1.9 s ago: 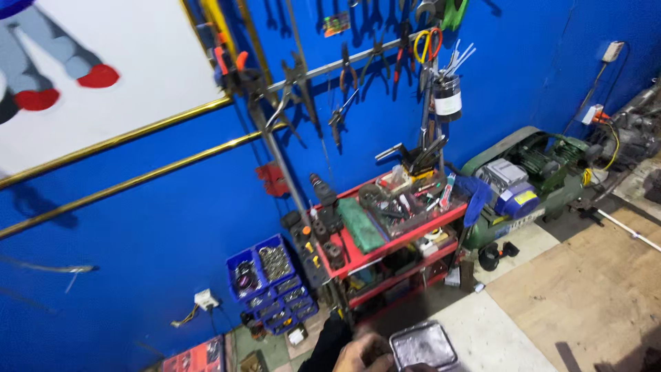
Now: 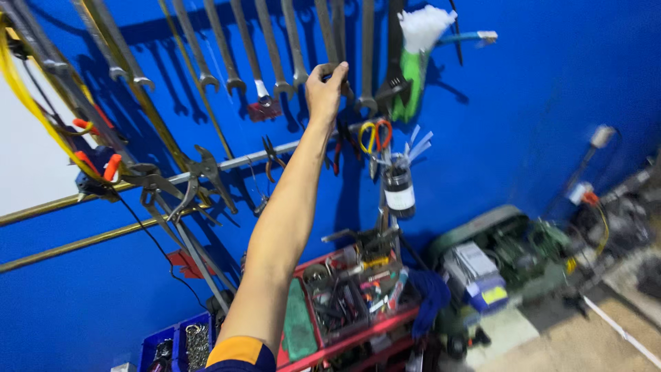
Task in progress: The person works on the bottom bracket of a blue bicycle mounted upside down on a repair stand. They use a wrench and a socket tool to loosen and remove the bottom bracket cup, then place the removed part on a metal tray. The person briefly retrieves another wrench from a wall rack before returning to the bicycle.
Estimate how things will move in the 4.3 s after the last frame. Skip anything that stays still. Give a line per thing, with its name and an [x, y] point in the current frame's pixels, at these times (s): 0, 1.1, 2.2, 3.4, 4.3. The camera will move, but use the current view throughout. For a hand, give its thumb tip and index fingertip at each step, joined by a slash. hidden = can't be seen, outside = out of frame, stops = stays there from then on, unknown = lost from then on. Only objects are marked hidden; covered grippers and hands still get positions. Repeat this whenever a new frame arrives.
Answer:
large steel combination wrench: [327, 36] outside outside outside outside
left hand: [351, 55]/[345, 57] outside unknown

